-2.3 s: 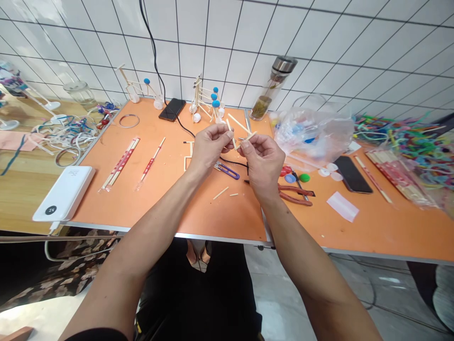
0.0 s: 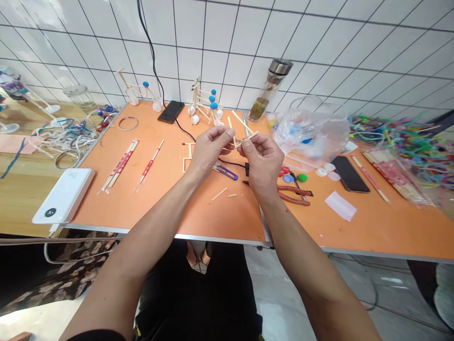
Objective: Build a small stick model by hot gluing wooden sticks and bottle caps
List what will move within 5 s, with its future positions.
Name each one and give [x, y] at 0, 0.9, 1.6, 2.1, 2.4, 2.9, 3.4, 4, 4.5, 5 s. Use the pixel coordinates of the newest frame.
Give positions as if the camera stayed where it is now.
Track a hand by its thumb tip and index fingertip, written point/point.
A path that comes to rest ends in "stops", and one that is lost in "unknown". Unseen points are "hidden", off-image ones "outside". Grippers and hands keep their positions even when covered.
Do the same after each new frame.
wooden stick frame: [240, 132] [239, 133] [239, 133] [239, 133] [238, 133] [239, 133] [238, 133] [238, 133] [238, 125] [230, 122]
left hand: [240, 125]/[233, 138] [236, 123]/[230, 132] [237, 129]/[231, 136] [235, 131]/[231, 135] [236, 131]/[231, 136] [238, 130]/[231, 136] [237, 130]/[231, 136] [238, 131]/[231, 136] [240, 122]/[233, 127] [231, 122]/[226, 126]
right hand: [243, 137]/[246, 144] [241, 140]/[245, 145] [240, 140]/[244, 145] [240, 141]/[244, 145] [241, 140]/[244, 145] [240, 139]/[244, 145] [240, 139]/[243, 144] [241, 139]/[244, 145] [243, 129]/[246, 135] [234, 125]/[238, 132]

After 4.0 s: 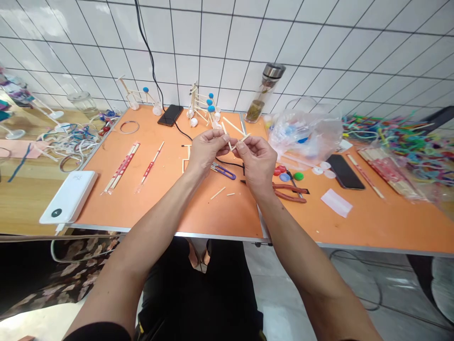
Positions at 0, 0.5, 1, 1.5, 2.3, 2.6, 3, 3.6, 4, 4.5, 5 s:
wooden stick frame: [233, 134] [233, 127] [226, 124] [223, 129] stops
left hand: [234, 132]/[227, 137] [235, 124]/[229, 129] [228, 124]/[223, 127] [222, 128]/[219, 131] stops
right hand: [236, 140]/[240, 146] [238, 130]/[241, 136] [230, 127]/[234, 133] [228, 130]/[230, 137] stops

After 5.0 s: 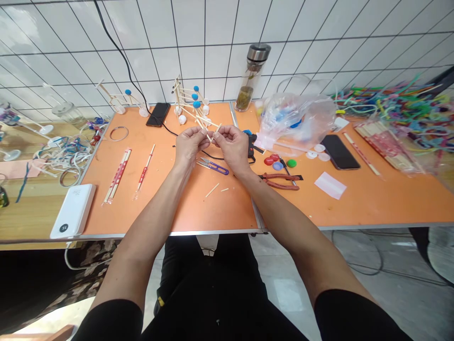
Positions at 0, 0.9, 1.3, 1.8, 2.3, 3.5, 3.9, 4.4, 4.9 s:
left hand: [209, 126]/[205, 131] [208, 127]/[204, 131] [208, 126]/[205, 130] [211, 122]/[209, 132] [217, 122]/[210, 136] [217, 127]/[209, 130] [220, 131]/[212, 128] [223, 133]/[215, 135] [219, 132]/[214, 132]
right hand: [212, 131]/[217, 135] [212, 131]/[216, 135] [211, 130]/[216, 135] [220, 131]/[218, 135] [217, 135]/[215, 143] [219, 130]/[224, 130] [218, 131]/[223, 132] [224, 129]/[226, 126] [226, 126]/[227, 129]

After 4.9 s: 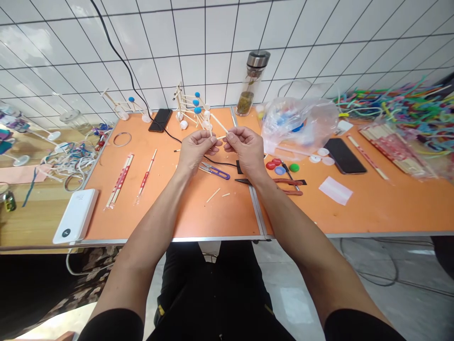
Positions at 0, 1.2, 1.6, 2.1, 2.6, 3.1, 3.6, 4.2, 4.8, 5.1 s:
left hand: [219, 137]/[215, 137] [214, 129]/[207, 134] [215, 129]/[208, 133] [217, 131]/[211, 135] [220, 132]/[213, 135] [217, 128]/[212, 134] stops

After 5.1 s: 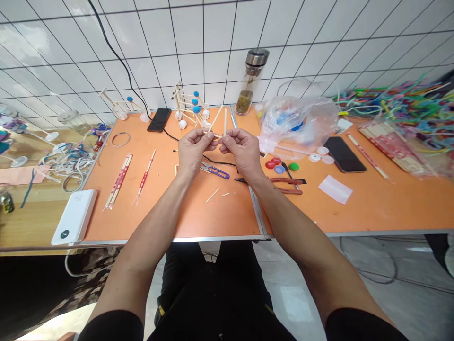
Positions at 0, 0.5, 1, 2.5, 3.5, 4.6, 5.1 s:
wooden stick frame: [220, 125] [219, 125] [212, 123] [195, 116] stops
black hot glue gun: hidden hidden hidden [238, 123] [235, 123] [231, 133] [231, 133]
left hand: [216, 129]/[211, 133] [216, 129]/[211, 133] [211, 125]/[204, 132] [194, 117]/[189, 126] stops
right hand: [221, 133]/[224, 137] [221, 134]/[224, 137] [229, 126]/[228, 131] [244, 139]/[251, 130] [234, 129]/[234, 134] [227, 145]/[229, 139] [227, 146]/[230, 139]

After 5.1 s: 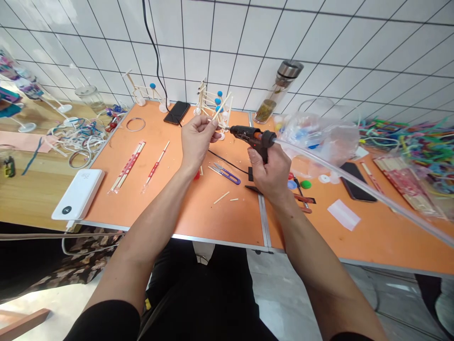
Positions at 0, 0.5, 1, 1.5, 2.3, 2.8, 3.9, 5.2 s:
black hot glue gun: [255, 138] [256, 138] [256, 138] [256, 138] [254, 139] [255, 137] [256, 138] [268, 129]
right hand: [250, 150]/[252, 144] [251, 150]/[252, 146] [250, 151]/[253, 147] [250, 152]/[253, 146] [250, 152]/[252, 147] [251, 152]/[253, 146] [251, 152]/[253, 145] [264, 139]/[260, 143]

